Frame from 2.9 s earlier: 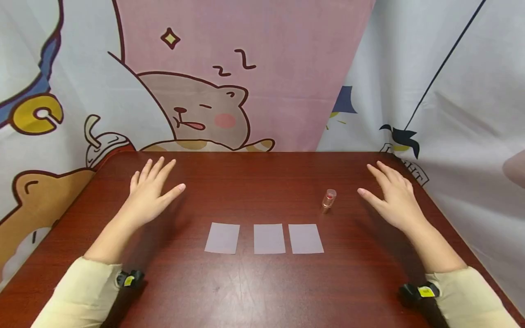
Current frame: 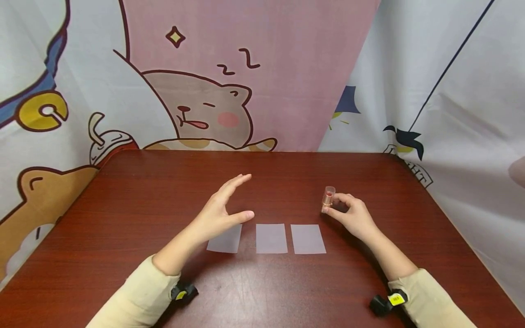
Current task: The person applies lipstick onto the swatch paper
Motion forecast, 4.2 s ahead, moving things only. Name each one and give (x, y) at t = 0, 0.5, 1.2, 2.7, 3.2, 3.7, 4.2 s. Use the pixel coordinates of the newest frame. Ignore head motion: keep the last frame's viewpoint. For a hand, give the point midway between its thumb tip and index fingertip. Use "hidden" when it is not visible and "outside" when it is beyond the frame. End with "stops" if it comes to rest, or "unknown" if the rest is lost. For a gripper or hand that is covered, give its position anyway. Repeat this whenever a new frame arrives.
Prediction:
red lipstick in gold tube: (327, 200) (319, 203) (309, 212) (297, 227) stops
clear plastic lipstick cap: (329, 194) (319, 196) (306, 204) (288, 219) (286, 218) (281, 212) (275, 205)
left hand: (258, 195) (265, 195) (280, 201) (295, 220) (292, 220) (285, 210) (276, 202)
right hand: (332, 207) (324, 209) (314, 218) (302, 231) (302, 231) (304, 231) (306, 230)

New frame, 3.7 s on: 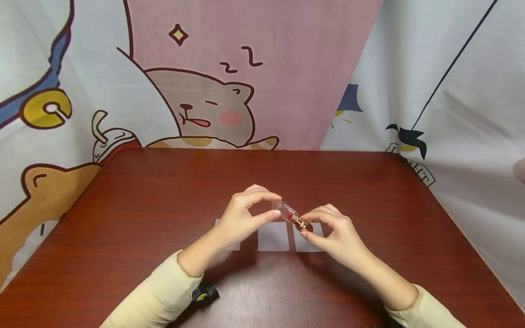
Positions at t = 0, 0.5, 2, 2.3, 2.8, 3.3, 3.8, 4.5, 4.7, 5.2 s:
clear plastic lipstick cap: (284, 210) (278, 202) (246, 179) (240, 176) (232, 174) (228, 175) (224, 178) (222, 184) (223, 188) (224, 192)
left hand: (287, 208) (278, 200) (246, 175) (241, 172) (234, 169) (231, 170) (228, 174) (227, 181) (229, 183) (230, 189)

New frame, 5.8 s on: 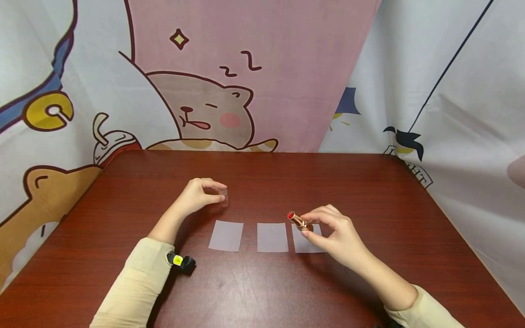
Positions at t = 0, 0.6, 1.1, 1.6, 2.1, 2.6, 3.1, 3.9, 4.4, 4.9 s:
left hand: (230, 193) (230, 196) (230, 194) (231, 186) (235, 181) (246, 183) (261, 192) (285, 211) (294, 218) (300, 220)

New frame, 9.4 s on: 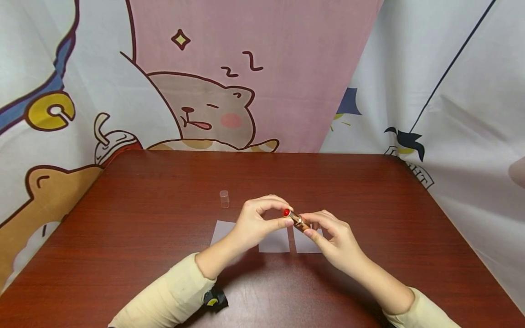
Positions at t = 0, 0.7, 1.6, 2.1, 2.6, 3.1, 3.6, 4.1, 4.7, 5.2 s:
red lipstick in gold tube: (297, 220) (297, 220) (298, 221) (299, 222) (298, 221) (299, 218) (300, 215) (292, 213) (277, 215) (263, 217)
left hand: (298, 218) (299, 219) (300, 219) (300, 220) (300, 219) (294, 216) (265, 213) (243, 219) (231, 231) (229, 235)
right hand: (307, 226) (308, 224) (303, 227) (305, 227) (305, 226) (306, 222) (306, 220) (301, 219) (289, 221) (275, 223)

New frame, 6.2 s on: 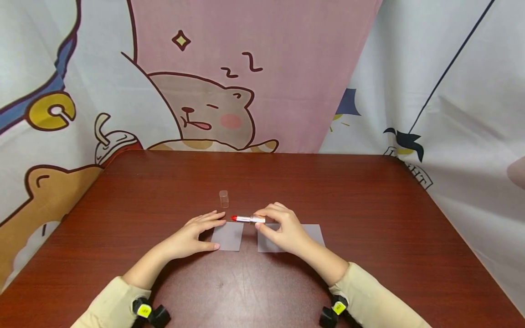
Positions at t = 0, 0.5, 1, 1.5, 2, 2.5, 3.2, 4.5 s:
red lipstick in gold tube: (249, 220) (245, 221) (242, 223) (238, 225) (236, 226) (236, 226) (237, 228) (242, 234)
right hand: (260, 222) (255, 223) (251, 226) (249, 226) (246, 226) (246, 227) (247, 229) (253, 235)

